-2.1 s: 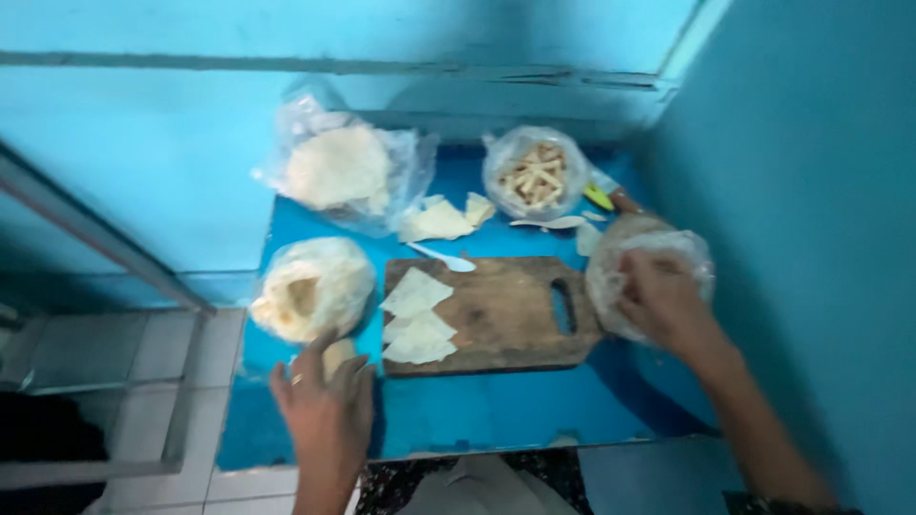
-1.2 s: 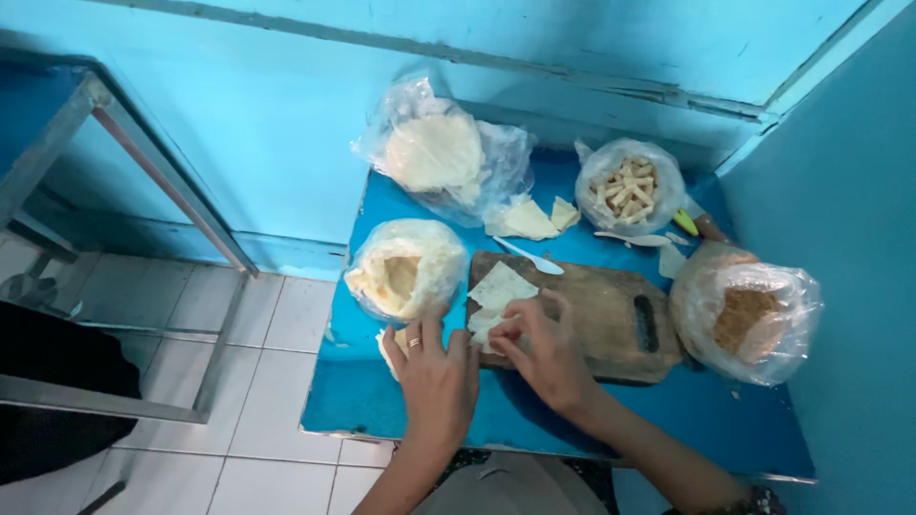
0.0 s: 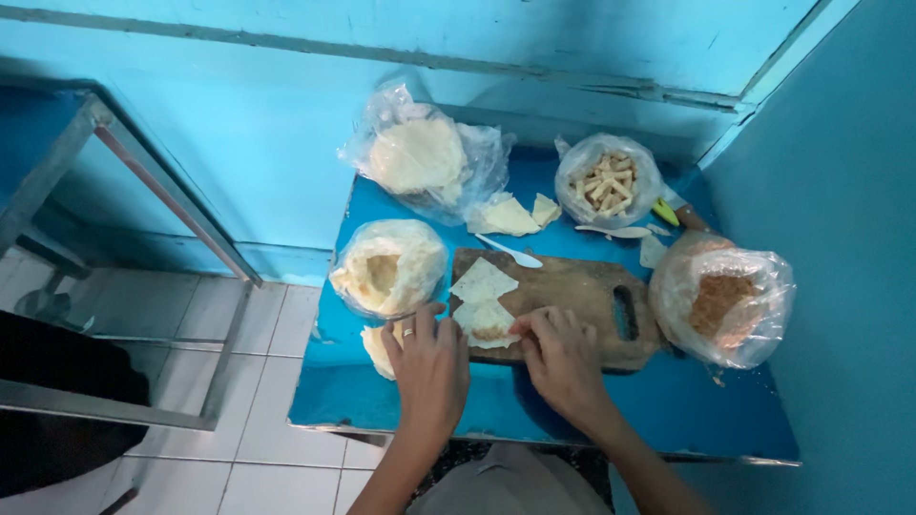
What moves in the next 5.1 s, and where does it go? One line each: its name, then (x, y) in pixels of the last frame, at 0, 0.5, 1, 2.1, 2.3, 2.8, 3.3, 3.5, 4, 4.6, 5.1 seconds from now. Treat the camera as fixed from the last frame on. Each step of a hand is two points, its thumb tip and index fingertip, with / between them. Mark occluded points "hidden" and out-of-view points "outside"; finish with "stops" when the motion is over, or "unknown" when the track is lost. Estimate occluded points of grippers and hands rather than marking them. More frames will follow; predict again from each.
left hand: (461, 337)/(452, 330) (464, 343)/(464, 335) (464, 346)/(470, 331) (474, 332)/(475, 307) (473, 334)/(475, 310) (473, 339)/(483, 314) (473, 326)/(478, 306) (470, 330)/(474, 321) (463, 337)/(471, 321) (465, 353)/(469, 332) (473, 329)/(474, 319)
right hand: (523, 339)/(519, 330) (515, 346)/(521, 335) (515, 349)/(521, 331) (493, 334)/(505, 306) (492, 338)/(504, 312) (495, 340)/(503, 309) (490, 330)/(507, 308) (489, 329)/(505, 310) (491, 337)/(499, 316) (497, 337)/(500, 310) (493, 331)/(508, 305)

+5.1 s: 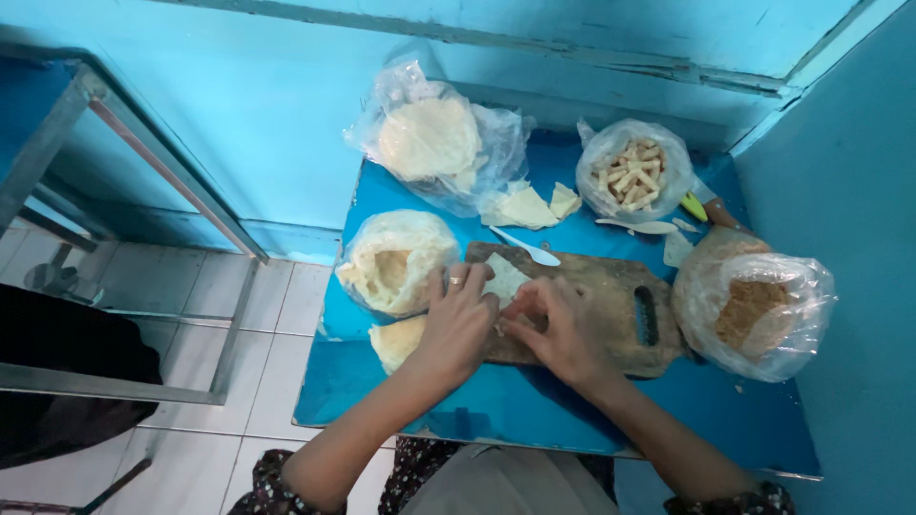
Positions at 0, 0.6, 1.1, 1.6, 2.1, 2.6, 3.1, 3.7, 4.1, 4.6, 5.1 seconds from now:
thin pale pastry wrapper: (499, 322) (502, 318) (507, 313) (501, 312) (509, 309) (514, 292) (523, 282) (524, 283) (622, 213) hidden hidden
left hand: (485, 322)/(485, 312) (487, 321)/(491, 306) (486, 353)/(495, 321) (481, 366)/(498, 334) (486, 363)/(498, 332) (489, 355)/(501, 326) (483, 355)/(497, 326) (477, 358)/(491, 324) (492, 354)/(508, 330) (508, 354)/(514, 336) (506, 360)/(517, 336)
right hand: (506, 324)/(522, 298) (505, 311)/(510, 304) (513, 314)/(518, 293) (508, 322)/(510, 316) (511, 313)/(518, 304) (516, 297)/(518, 267) (527, 285)/(533, 249) (537, 279)/(548, 237) (629, 198)/(657, 175) (704, 166)/(756, 113) (720, 325)/(729, 275)

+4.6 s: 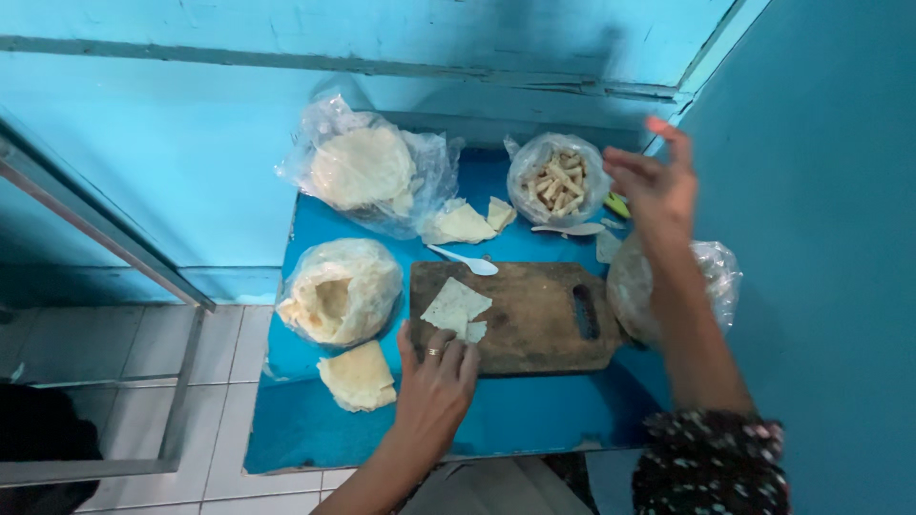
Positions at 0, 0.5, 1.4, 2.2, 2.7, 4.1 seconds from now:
thin pale pastry wrapper: (472, 330) (472, 330) (472, 330) (480, 347) (461, 363) (477, 355)
left hand: (463, 368)/(467, 349) (462, 375)/(469, 349) (419, 359)/(415, 348) (480, 372)/(485, 345) (453, 370)/(438, 355) (451, 376)/(460, 356)
right hand: (617, 169)/(652, 119) (653, 312)/(653, 265) (652, 330)/(642, 282) (593, 304)/(611, 253) (475, 359)/(481, 309) (501, 353)/(505, 341)

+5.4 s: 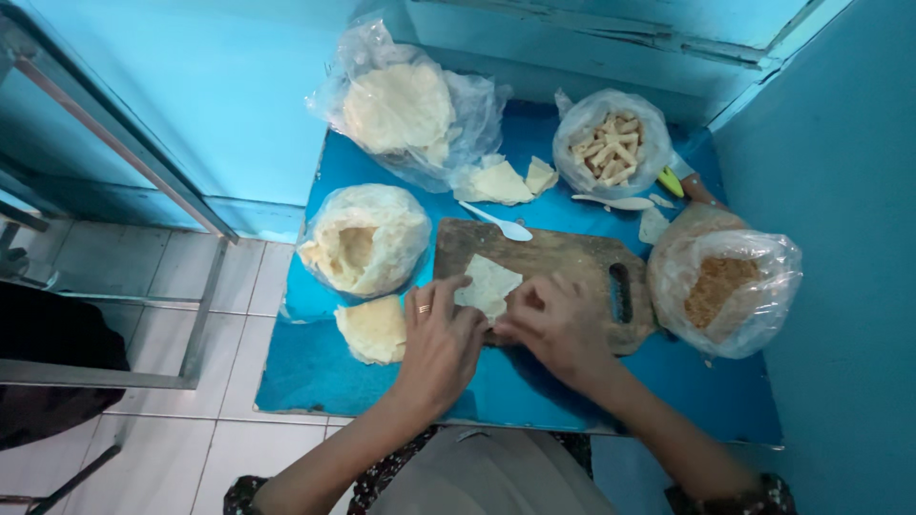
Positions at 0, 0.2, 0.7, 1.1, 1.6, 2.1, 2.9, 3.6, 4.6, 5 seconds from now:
thin pale pastry wrapper: (491, 323) (490, 319) (492, 312) (486, 302) (485, 297) (487, 294) (486, 292) (488, 291) (481, 287) (548, 228)
left hand: (484, 328)/(478, 321) (486, 324)/(475, 317) (473, 321)/(473, 315) (476, 312)/(477, 305) (473, 306)/(474, 297) (475, 294)/(478, 291) (472, 293)/(478, 290) (478, 294)/(481, 282) (469, 281)/(477, 266) (460, 283)/(476, 249)
right hand: (499, 334)/(508, 321) (498, 322)/(511, 310) (503, 330)/(506, 313) (494, 309)/(502, 303) (496, 307)/(502, 300) (498, 309)/(501, 298) (492, 298)/(498, 280) (498, 287)/(503, 280) (495, 283)/(495, 272) (555, 222)/(548, 240)

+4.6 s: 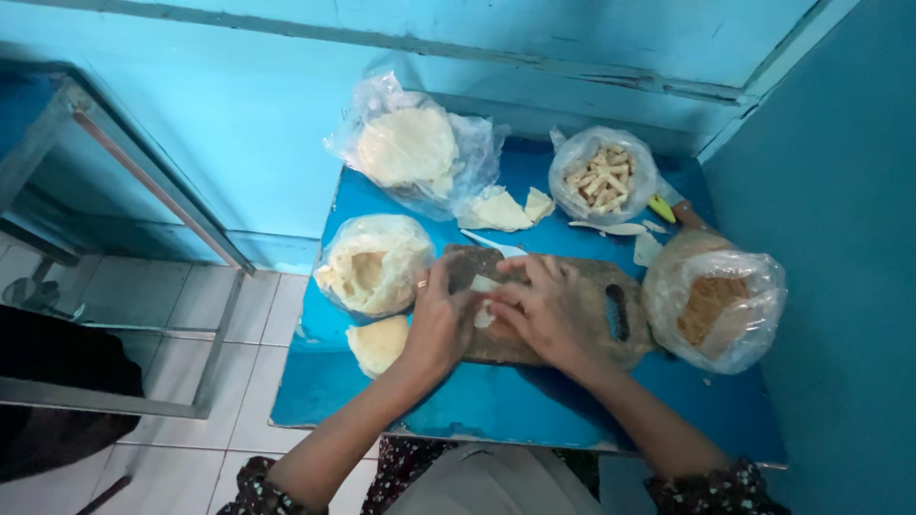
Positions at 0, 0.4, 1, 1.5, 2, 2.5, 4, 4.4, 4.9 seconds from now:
thin pale pastry wrapper: (485, 312) (547, 256) (534, 309) (540, 352) (544, 338) (540, 328) hidden hidden hidden
thin pale pastry wrapper: (484, 286) (484, 286) (484, 286) (484, 286) (484, 286) (484, 286) (484, 286) (484, 286) (512, 275)
left hand: (474, 306)/(481, 292) (466, 308)/(480, 276) (516, 316)/(531, 309) (533, 367)/(533, 349) (531, 349)/(533, 339) (527, 340)/(527, 326) (464, 279)/(458, 269) (478, 340)/(470, 322) (488, 275)/(492, 265)
right hand: (498, 308)/(498, 297) (554, 249)/(547, 267) (548, 312)/(546, 301) (552, 361)/(556, 349) (557, 352)/(562, 340) (551, 345)/(554, 331) (630, 184)/(619, 159) (559, 262)/(555, 240) (721, 317)/(737, 295)

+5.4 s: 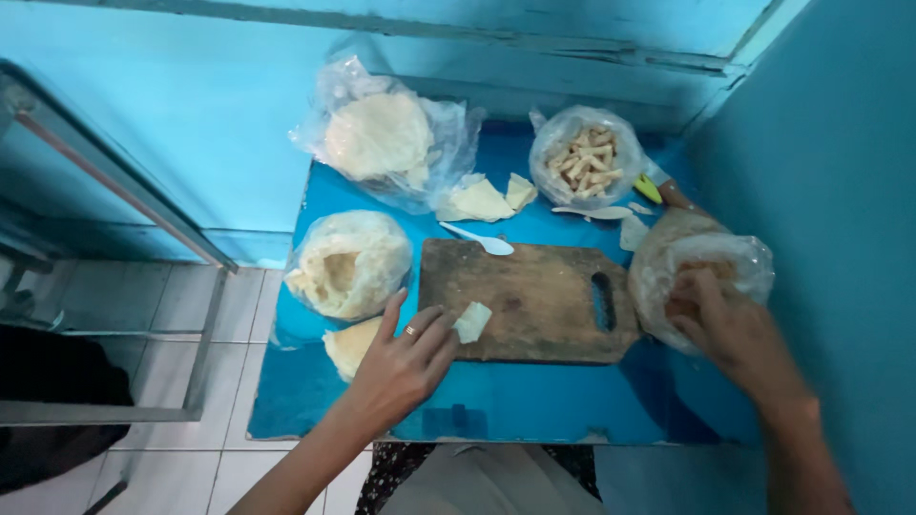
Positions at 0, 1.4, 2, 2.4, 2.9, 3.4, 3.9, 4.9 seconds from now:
thin pale pastry wrapper: (471, 322) (455, 319) (455, 319) (455, 319) (455, 319) (461, 314) (457, 314) (449, 304)
left hand: (441, 356)/(447, 335) (434, 335)/(421, 322) (429, 342)/(425, 335) (421, 350)/(424, 337) (430, 341)/(432, 317) (442, 335)/(446, 306) (445, 353)/(447, 324) (437, 329)/(438, 316)
right hand: (676, 319)/(686, 283) (624, 280)/(632, 257) (459, 349)/(447, 320) (478, 321)/(463, 295) (488, 319)/(485, 275) (486, 317)/(486, 274) (482, 328)/(476, 292) (467, 322)/(466, 299)

